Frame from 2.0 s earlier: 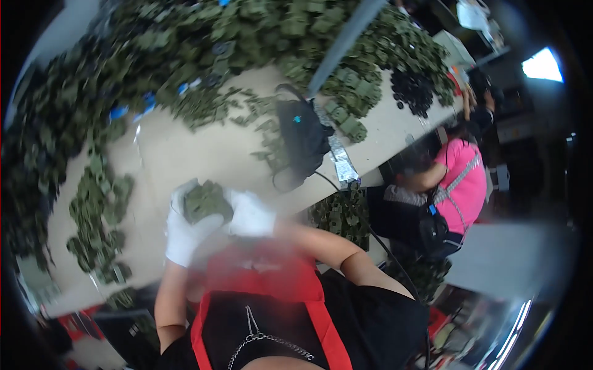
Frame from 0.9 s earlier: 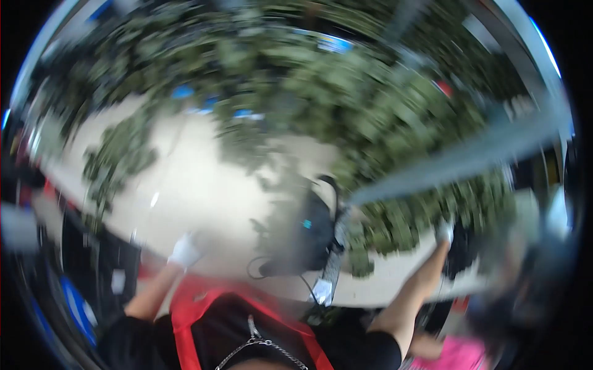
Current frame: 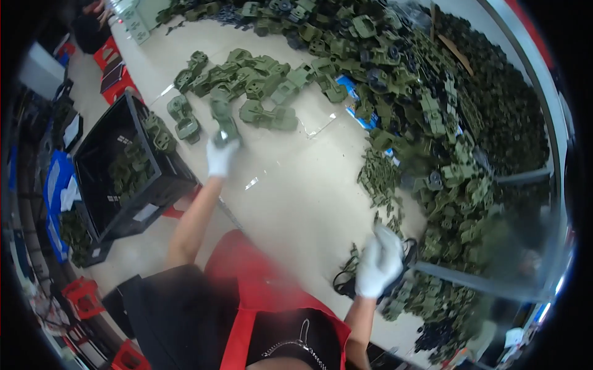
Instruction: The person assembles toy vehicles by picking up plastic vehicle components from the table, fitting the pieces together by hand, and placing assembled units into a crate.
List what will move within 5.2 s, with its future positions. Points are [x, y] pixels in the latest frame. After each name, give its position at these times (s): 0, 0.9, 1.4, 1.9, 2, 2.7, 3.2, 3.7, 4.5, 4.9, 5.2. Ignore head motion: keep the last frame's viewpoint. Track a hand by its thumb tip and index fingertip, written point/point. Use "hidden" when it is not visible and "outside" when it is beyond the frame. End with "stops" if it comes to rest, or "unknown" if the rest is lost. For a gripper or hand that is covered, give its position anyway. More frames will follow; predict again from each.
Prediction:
green toy vehicle body shell: [223, 118] [291, 208] [304, 224] [305, 215] [298, 217] [302, 225] [294, 224] [277, 222] [274, 225] [278, 216] [277, 210]
green toy vehicle chassis: [223, 118] [316, 228] [315, 209] [315, 209] [315, 209] [315, 209] [315, 209] [315, 209] [315, 209] [313, 212] [321, 222]
small green plastic part: hidden hidden [378, 210] [311, 208] [305, 210] [305, 222] hidden hidden hidden hidden hidden
small green plastic part: hidden hidden hidden hidden hidden hidden [353, 244] [274, 248] [272, 245] [278, 239] [279, 232]
left hand: [235, 141]/[221, 130] [266, 213]/[285, 191] [287, 210]/[294, 205] [299, 222]/[301, 202] [295, 223]/[298, 204] [295, 235]/[299, 214] [284, 221]/[290, 217] [275, 231]/[279, 219] [268, 240]/[275, 230] [274, 220]/[281, 209] [268, 196]/[282, 193]
right hand: [383, 248]/[387, 239] [298, 234]/[307, 222] [372, 211]/[374, 214] [310, 214]/[317, 215] [307, 215]/[316, 217] [311, 223]/[315, 224] [349, 245]/[358, 246] [276, 253]/[283, 249] [272, 251]/[277, 251] [310, 220]/[318, 219] [326, 215]/[332, 205]

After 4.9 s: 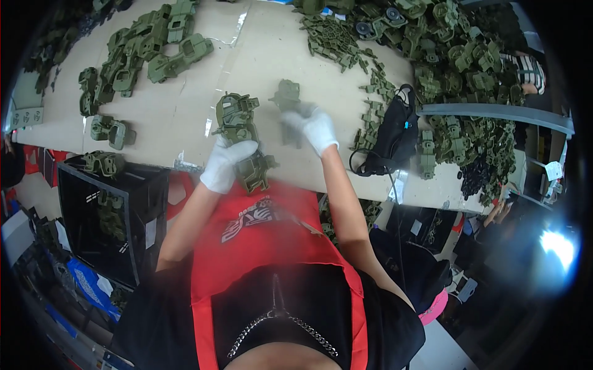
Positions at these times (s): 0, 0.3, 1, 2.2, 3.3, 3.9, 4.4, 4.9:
green toy vehicle body shell: [243, 139] [236, 132] [237, 124] [231, 117] [228, 151] [235, 151] [236, 145] [230, 136]
green toy vehicle chassis: [289, 111] [301, 116] [247, 120] [247, 115] [293, 138] [294, 134] [252, 143] [237, 136]
left hand: [251, 145]/[252, 129] [224, 125]/[241, 112] [250, 121]/[259, 101] [236, 130]/[238, 86] [242, 158]/[244, 146] [242, 145]/[246, 137] [215, 152]/[244, 121] [240, 136]/[247, 110]
right hand: [291, 122]/[299, 116] [302, 105]/[303, 92] [254, 107]/[262, 97] [266, 106]/[282, 107] [258, 182]/[261, 177] [293, 142]/[302, 135] [272, 139]/[271, 120] [252, 131]/[261, 95]

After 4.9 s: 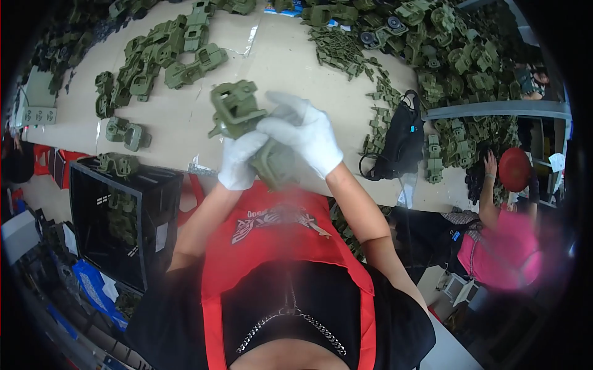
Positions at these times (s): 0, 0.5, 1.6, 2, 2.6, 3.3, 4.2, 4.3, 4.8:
green toy vehicle body shell: [246, 134] [282, 150] [290, 181] [287, 186] [290, 179] [274, 186] [445, 159] [487, 155] [517, 123]
green toy vehicle chassis: [255, 132] [284, 143] [290, 176] [287, 182] [288, 180] [271, 186] [448, 160] [488, 156] [516, 122]
left hand: [256, 134]/[262, 112] [253, 199]/[255, 183] [294, 204]/[274, 167] [295, 200]/[277, 169] [271, 195]/[262, 161] [278, 204]/[273, 176] [384, 111]/[373, 78] [366, 106]/[356, 83] [423, 84]/[433, 64]
right hand: [268, 128]/[275, 98] [304, 158]/[308, 123] [302, 194]/[293, 154] [294, 191]/[286, 160] [325, 172]/[329, 151] [281, 192]/[281, 164] [458, 150]/[455, 142] [487, 155]/[488, 150] [522, 122]/[522, 132]

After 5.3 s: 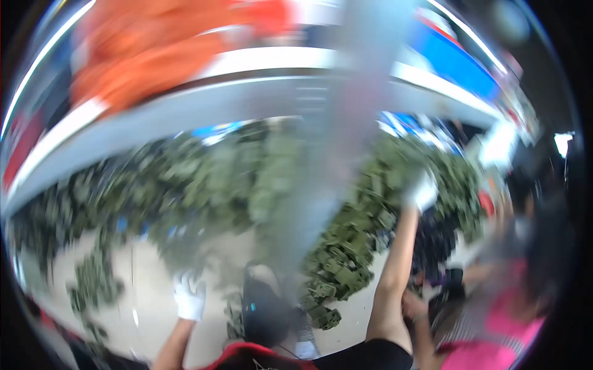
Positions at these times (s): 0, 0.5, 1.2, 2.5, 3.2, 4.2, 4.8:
green toy vehicle: [95, 330] [95, 330] [132, 312] [123, 315] stops
green toy vehicle body shell: [85, 346] [85, 346] [75, 344] [110, 332] [125, 337] [120, 341] [108, 343]
green toy vehicle chassis: [87, 346] [87, 346] [80, 344] [163, 334] [175, 316] stops
small green plastic part: hidden hidden hidden hidden hidden [213, 288] [142, 332]
left hand: [201, 287]/[191, 274] [115, 333]/[106, 337] [97, 330]/[91, 336] [141, 350]/[148, 331] [128, 315]/[147, 311] [147, 334]/[152, 327] [143, 341]/[138, 331]
right hand: [424, 173]/[425, 169] [242, 332]/[244, 319] [132, 330]/[128, 327] [180, 348]/[177, 335] [200, 287]/[207, 282] [208, 294]/[218, 288] [143, 336]/[148, 330]

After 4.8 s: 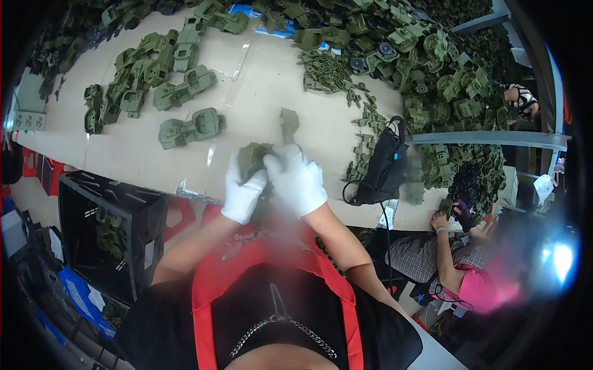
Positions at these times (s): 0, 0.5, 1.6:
left hand: [263, 169]/[257, 151] [266, 179]/[259, 157] [257, 180]/[258, 174]
right hand: [273, 161]/[278, 150] [269, 164]/[276, 162] [288, 195]/[290, 191]

